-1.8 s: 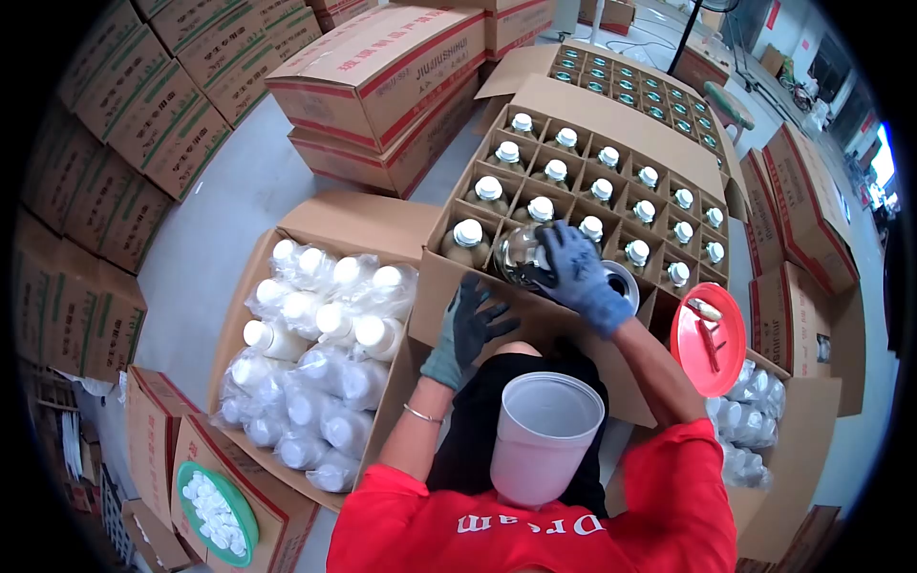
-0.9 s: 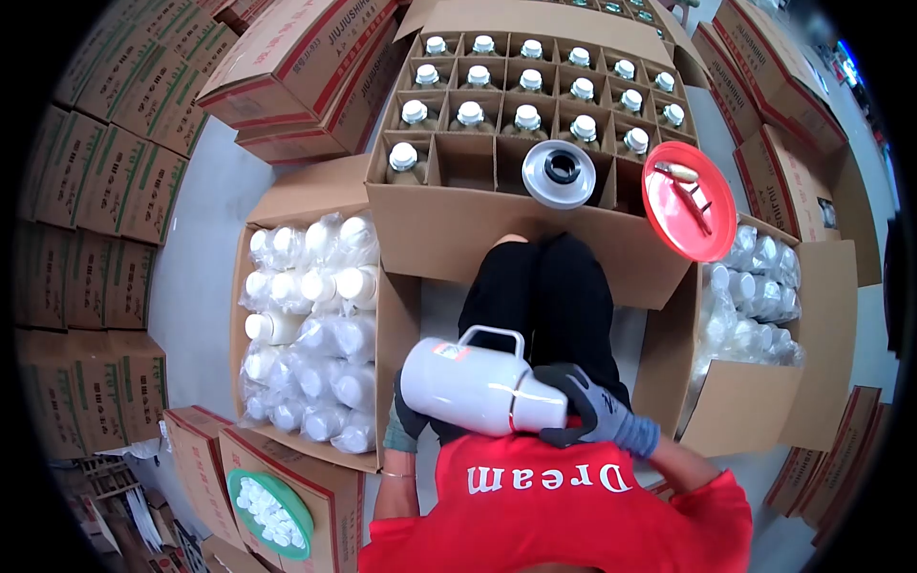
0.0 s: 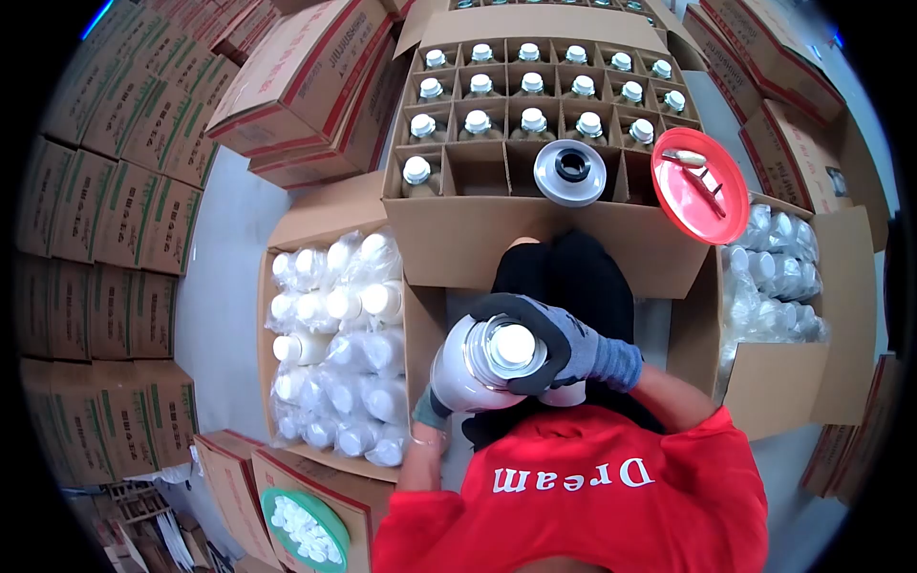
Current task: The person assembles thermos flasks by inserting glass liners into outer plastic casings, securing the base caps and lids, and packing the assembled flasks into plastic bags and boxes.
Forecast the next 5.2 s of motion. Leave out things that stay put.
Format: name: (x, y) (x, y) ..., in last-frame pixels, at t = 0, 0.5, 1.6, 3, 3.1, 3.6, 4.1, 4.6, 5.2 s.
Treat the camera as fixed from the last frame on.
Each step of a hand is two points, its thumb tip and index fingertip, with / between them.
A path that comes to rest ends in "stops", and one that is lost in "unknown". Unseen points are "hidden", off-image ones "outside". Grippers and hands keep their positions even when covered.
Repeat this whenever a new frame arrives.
lavender thermos casing: (467, 367) (456, 354) (472, 337) (558, 332) (558, 332) (570, 352) (590, 379) (597, 382) (621, 333)
lavender cup lid: (563, 394) hidden (554, 327) (562, 397) (562, 397) (568, 401) (528, 394) (530, 391) (526, 336)
lavender base cap: (570, 172) (570, 172) (570, 172) (564, 226) (553, 258) (576, 294) (649, 368) (657, 375) (682, 321)
left hand: (492, 378)/(489, 342) (472, 378)/(463, 348) (455, 357)/(448, 331) (561, 273)/(569, 214) (545, 286)/(554, 245) (561, 307)/(575, 284) (555, 343)/(554, 346) (569, 344)/(580, 334) (581, 315)/(594, 291)
right hand: (520, 389)/(491, 309) (508, 388)/(503, 320) (571, 351)/(570, 287) (566, 239)/(550, 221) (588, 210)/(588, 211) (561, 276)/(543, 272) (653, 349)/(650, 318) (644, 374)/(628, 334) (679, 280)/(661, 261)

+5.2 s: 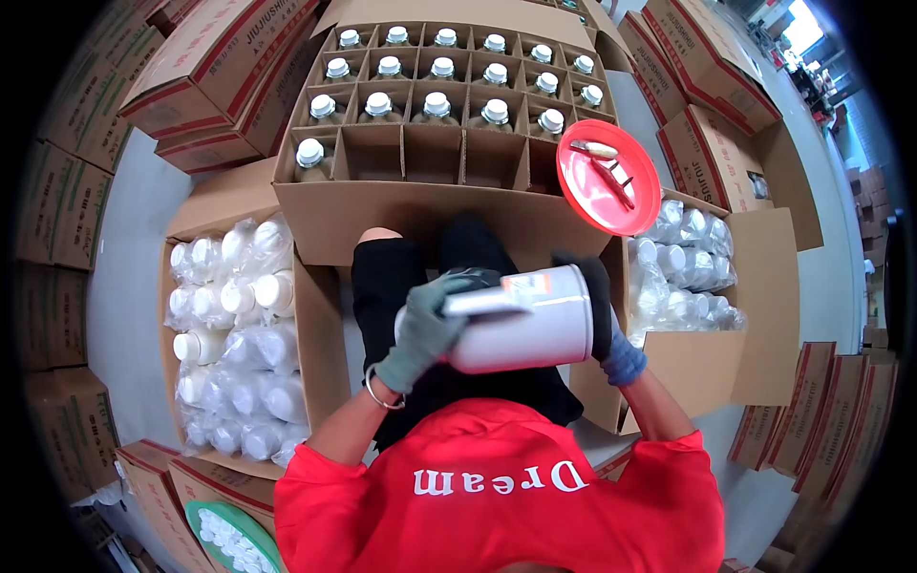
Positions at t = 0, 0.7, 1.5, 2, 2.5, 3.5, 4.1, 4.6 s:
lavender thermos casing: (516, 324) (507, 302) (402, 297) (404, 306) (433, 300) (449, 357) (449, 367) (449, 367)
lavender cup lid: (411, 328) (419, 288) (352, 341) (351, 341) (312, 264) (426, 286) (424, 298) (424, 298)
lavender base cap: (585, 311) (573, 310) (451, 263) (456, 277) (482, 315) hidden hidden hidden
red T-shaped wrench: (613, 180) (613, 180) (598, 176) (490, 288) (583, 202) (607, 186) stops
clear plastic bag: hidden hidden hidden hidden hidden (211, 316) (199, 256) (315, 141)
left hand: (471, 306)/(485, 280) (514, 325)/(534, 307) (357, 272)/(362, 266) (372, 273)/(380, 263) (386, 281)/(393, 259) (220, 314)/(207, 326) (168, 242)/(171, 235) (293, 255)/(282, 221)
right hand: (581, 269)/(561, 249) (577, 266)/(538, 261) (608, 177)/(609, 163) (501, 283)/(461, 271) (578, 222)/(576, 202) (395, 261)/(391, 241) (275, 229)/(270, 194) (360, 65)/(344, 69)

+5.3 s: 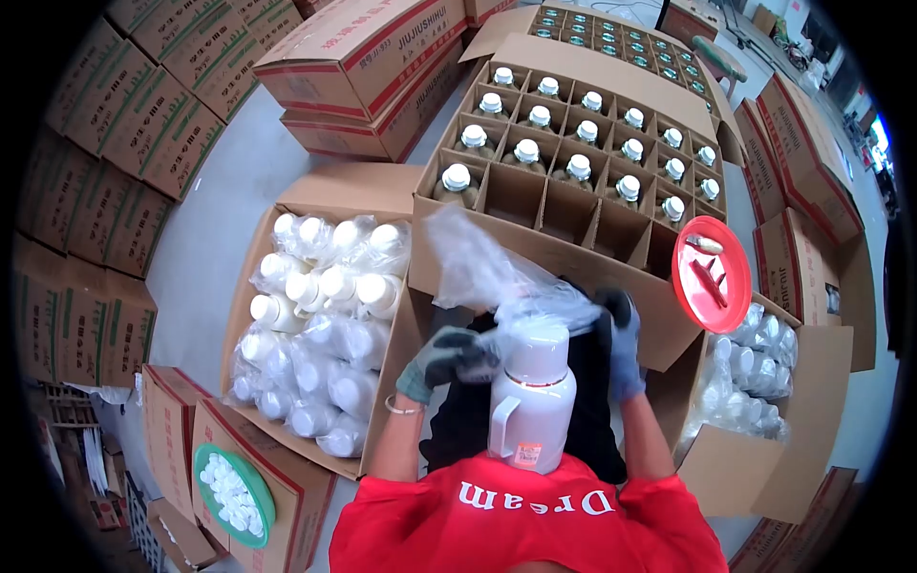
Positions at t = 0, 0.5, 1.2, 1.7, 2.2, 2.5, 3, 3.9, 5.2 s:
lavender thermos casing: (530, 418) (518, 412) (262, 339) (295, 324) stops
lavender cup lid: (537, 351) (512, 338) (346, 326) (290, 319) (287, 315) (287, 315) (287, 315) hidden hidden
clear plastic bag: (502, 286) (510, 391) (257, 342) (294, 324) stops
white thermos casing: (284, 315) (284, 315) (284, 315) (284, 315) (284, 315) (284, 315) (283, 317) (452, 253) (535, 377)
white cup lid: (265, 308) (265, 308) (265, 308) (265, 308) (265, 308) (265, 308) (263, 307) (418, 253) (718, 304)
left hand: (470, 356)/(478, 337) (478, 413)/(464, 391) (274, 360)/(271, 363) (293, 339)/(290, 344) (282, 361)/(282, 367) (275, 365)/(280, 373) (264, 321)/(264, 323) (397, 320)/(378, 299) (503, 322)/(518, 305)
right hand: (601, 316)/(603, 302) (574, 476)/(571, 463) (376, 352)/(365, 338) (374, 315)/(369, 306) (372, 312)/(368, 306) (373, 312)/(368, 307) (372, 312)/(368, 305) (454, 266)/(481, 193) (598, 388)/(597, 345)

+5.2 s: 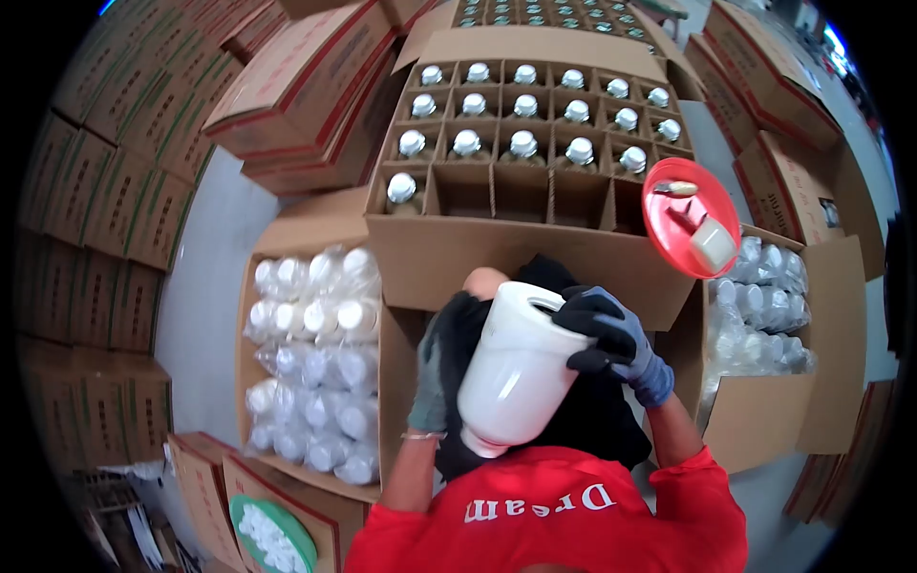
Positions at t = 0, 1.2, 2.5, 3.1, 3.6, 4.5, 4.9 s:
white thermos casing: (519, 370) (518, 384) (518, 384) (518, 384) (518, 384) (518, 384) (485, 402)
white base cap: (545, 305) (479, 280) (498, 232) (486, 241) (546, 132) stops
silver glass liner: (403, 196) (403, 196) (403, 196) (403, 196) (403, 196) (450, 239) (424, 360)
left hand: (460, 321)/(476, 301) (409, 296)/(453, 278) (508, 281)/(488, 224) (492, 264)/(482, 230) (430, 255)/(435, 231) (381, 242)/(401, 224) (431, 382)/(418, 345)
right hand: (569, 371)/(558, 325) (488, 319)/(462, 252) (483, 245)/(477, 205) (480, 227)/(476, 206) (470, 188)/(454, 156) (486, 289)/(490, 244) (566, 453)/(581, 396)

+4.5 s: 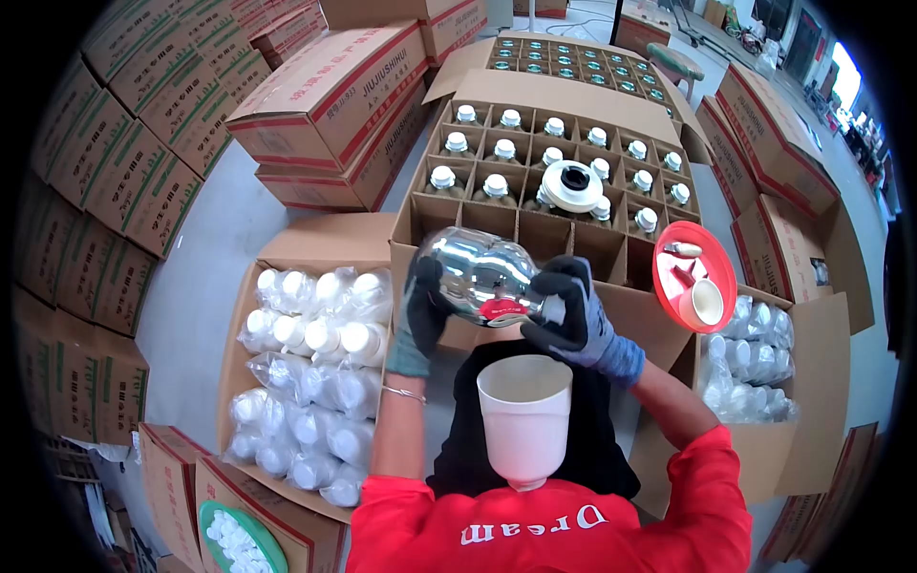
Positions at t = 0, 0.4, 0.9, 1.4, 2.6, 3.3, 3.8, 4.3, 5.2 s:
white thermos casing: (524, 420) (492, 436) (475, 430) (498, 405) (552, 410) (572, 434) (565, 437) (565, 457) (559, 467)
white base cap: (572, 185) (572, 185) (572, 185) (572, 185) (540, 256) (557, 393) (551, 407) (603, 462) (595, 463)
silver glass liner: (484, 278) (441, 391) (514, 413) (544, 367) (554, 404) hidden hidden hidden hidden
left hand: (417, 272)/(435, 257) (448, 413)/(437, 376) (477, 427)/(477, 395) (500, 407)/(505, 384) (536, 260)/(554, 258) (557, 424)/(579, 383) (552, 433)/(561, 393) (540, 420)/(541, 404) (532, 419)/(540, 416)
right hand: (525, 329)/(537, 289) (569, 487)/(588, 434) (539, 470)/(518, 386) (547, 424)/(549, 338) (560, 273)/(573, 224) (577, 361)/(562, 351) (550, 390)/(538, 378) (608, 471)/(615, 423) (591, 496)/(582, 447)

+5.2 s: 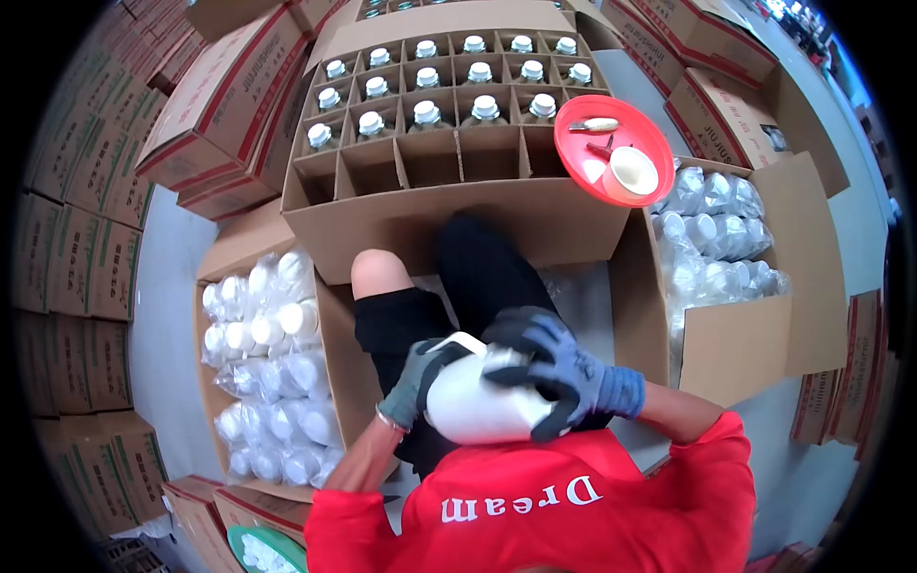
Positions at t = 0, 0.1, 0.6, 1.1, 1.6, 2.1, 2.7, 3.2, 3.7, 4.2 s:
white thermos casing: (484, 397) (509, 346) (543, 329) (548, 331) (518, 278) (399, 182) (429, 201) (411, 205) (437, 201) (404, 283)
white cup lid: (630, 173) (630, 173) (630, 173) (630, 173) (630, 173) (623, 160) (526, 268) (500, 283) (518, 289) (376, 356)
white base cap: (530, 384) (575, 329) (613, 316) (634, 300) (609, 228) (361, 103) (362, 148) (353, 144) (386, 134) (426, 231)
left hand: (459, 348)/(469, 342) (463, 349)/(468, 328) (501, 324)/(513, 300) (480, 310)/(498, 289) (435, 268)/(442, 250) (426, 268)/(415, 234) (480, 279)/(459, 248) (447, 267)/(458, 247) (470, 272)/(469, 256) (337, 279)/(347, 270)
right hand: (530, 426)/(495, 367) (552, 323)/(533, 295) (580, 293)/(567, 265) (596, 307)/(570, 250) (562, 268)/(540, 208) (605, 181)/(637, 127) (548, 209)/(513, 210) (491, 331)/(517, 267) (519, 313)/(539, 248) (615, 167)/(612, 140)

